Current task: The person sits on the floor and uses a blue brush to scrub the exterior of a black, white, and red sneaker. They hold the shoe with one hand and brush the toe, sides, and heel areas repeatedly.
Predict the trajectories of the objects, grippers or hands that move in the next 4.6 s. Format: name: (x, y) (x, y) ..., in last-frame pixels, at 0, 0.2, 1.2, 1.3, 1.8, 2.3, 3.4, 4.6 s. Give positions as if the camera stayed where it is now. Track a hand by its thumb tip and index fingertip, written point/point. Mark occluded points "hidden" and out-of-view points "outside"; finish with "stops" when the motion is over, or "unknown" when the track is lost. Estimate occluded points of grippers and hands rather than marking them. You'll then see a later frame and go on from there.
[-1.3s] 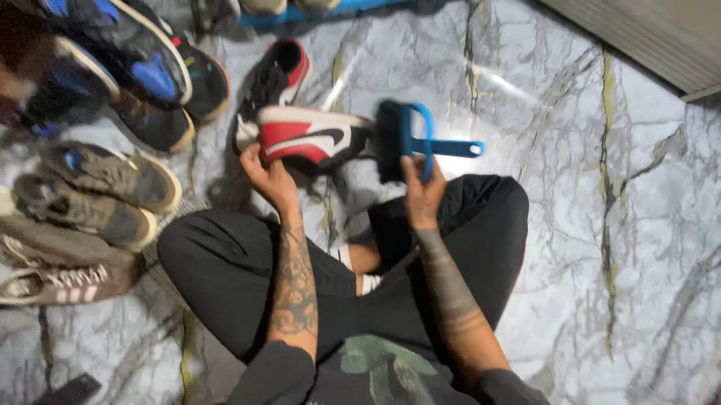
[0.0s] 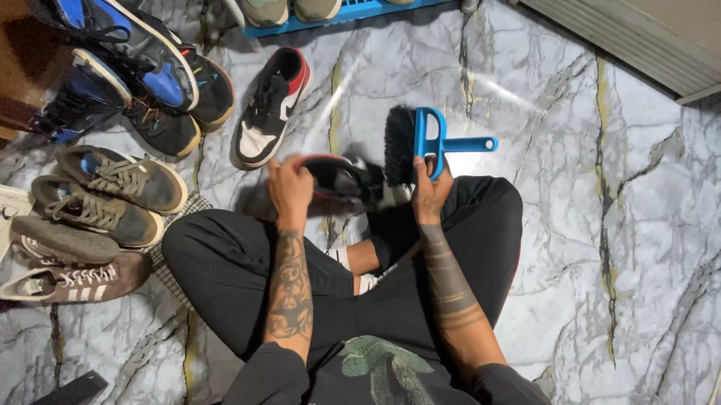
black, white and red sneaker: (344, 185) (322, 187) (341, 144) (344, 131) (343, 140) (348, 141) (350, 126) (343, 150)
blue scrub brush: (426, 144) (373, 165) (392, 145) (356, 164) (418, 124) (440, 113) (359, 179) (409, 125)
left hand: (299, 167)/(297, 155) (295, 173)/(300, 168) (306, 143)/(307, 146) (307, 144)/(309, 146) (307, 144)/(313, 153) (284, 140)/(314, 154) (283, 132)/(317, 118) (316, 143)/(317, 157)
right hand: (416, 159)/(421, 172) (376, 182)/(382, 182) (399, 170)/(399, 164) (380, 180)/(381, 172) (413, 146)/(414, 149) (427, 130)/(429, 137) (382, 183)/(392, 192) (416, 141)/(423, 145)

